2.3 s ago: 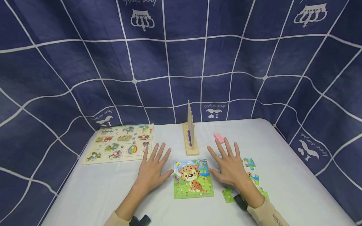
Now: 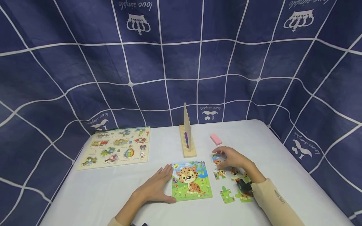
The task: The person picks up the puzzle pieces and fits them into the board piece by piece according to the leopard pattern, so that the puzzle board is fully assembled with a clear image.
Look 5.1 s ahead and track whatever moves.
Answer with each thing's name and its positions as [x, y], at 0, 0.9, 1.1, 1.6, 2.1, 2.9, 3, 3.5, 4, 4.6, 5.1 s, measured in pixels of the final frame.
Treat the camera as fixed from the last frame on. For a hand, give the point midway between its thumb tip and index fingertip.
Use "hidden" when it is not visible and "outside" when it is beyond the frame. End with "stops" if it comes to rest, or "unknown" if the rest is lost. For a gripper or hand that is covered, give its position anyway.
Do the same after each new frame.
sun and leopard ear jigsaw piece: [218, 159] [217, 161] [216, 160] [211, 160] [193, 164] [178, 169] stops
right hand: [214, 162] [216, 163] [216, 163] [211, 162] [193, 167] [178, 173] [178, 173] [178, 173] [179, 172] [192, 168] [215, 165]

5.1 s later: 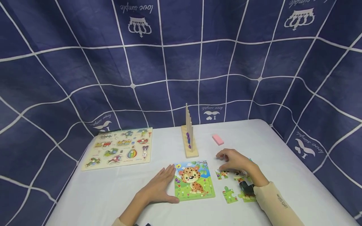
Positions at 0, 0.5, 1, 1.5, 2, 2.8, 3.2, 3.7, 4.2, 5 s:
leopard forehead jigsaw piece: [234, 161] [234, 161] [234, 161] [234, 161] [234, 162] [232, 161] [231, 161] [220, 163] [204, 165] [191, 168]
right hand: [217, 165] [234, 164] [236, 165] [236, 165] [237, 165] [235, 165] [234, 165] [224, 166] [205, 167] [192, 171]

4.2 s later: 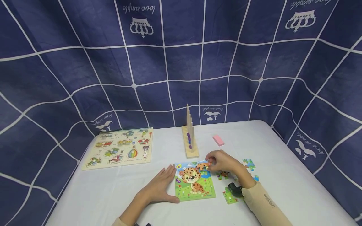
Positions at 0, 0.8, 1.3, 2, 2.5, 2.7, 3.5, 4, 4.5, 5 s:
leopard forehead jigsaw piece: [204, 166] [191, 168] stops
right hand: [206, 167] [193, 171] [192, 172] [190, 172] [191, 173] [191, 173] [193, 172] [201, 172] [218, 171] [238, 169]

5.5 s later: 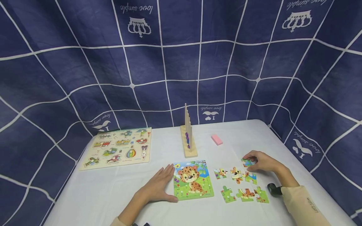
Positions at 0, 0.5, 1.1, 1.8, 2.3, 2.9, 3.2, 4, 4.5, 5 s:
tree and sky jigsaw piece: [248, 163] [247, 163] [247, 164] [247, 163] [242, 163] [219, 165] [212, 165] [202, 167] stops
right hand: [245, 167] [248, 167] [249, 168] [249, 168] [244, 167] [220, 168] [212, 168] [201, 169] stops

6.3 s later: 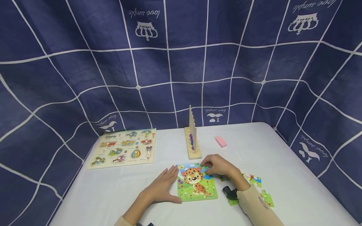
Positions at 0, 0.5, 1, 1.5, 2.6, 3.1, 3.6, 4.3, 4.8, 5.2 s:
butterfly and leopard cheek jigsaw piece: [225, 176] [225, 176] [225, 176] [225, 176] [224, 175] [225, 175] [224, 177] [225, 174] [222, 173] [216, 172]
right hand: [202, 173] [202, 173] [205, 169] [207, 170] [222, 178] [225, 180] [226, 181] [226, 179] [224, 177] [217, 176]

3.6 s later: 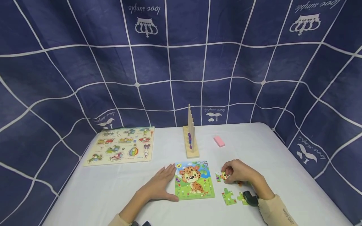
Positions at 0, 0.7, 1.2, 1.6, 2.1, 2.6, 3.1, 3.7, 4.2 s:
butterfly and leopard cheek jigsaw piece: [222, 176] [222, 174] [219, 173] [213, 172] [198, 175] [184, 178] [181, 179] stops
right hand: [223, 181] [223, 178] [221, 177] [215, 176] [199, 179] [187, 181] [183, 182] stops

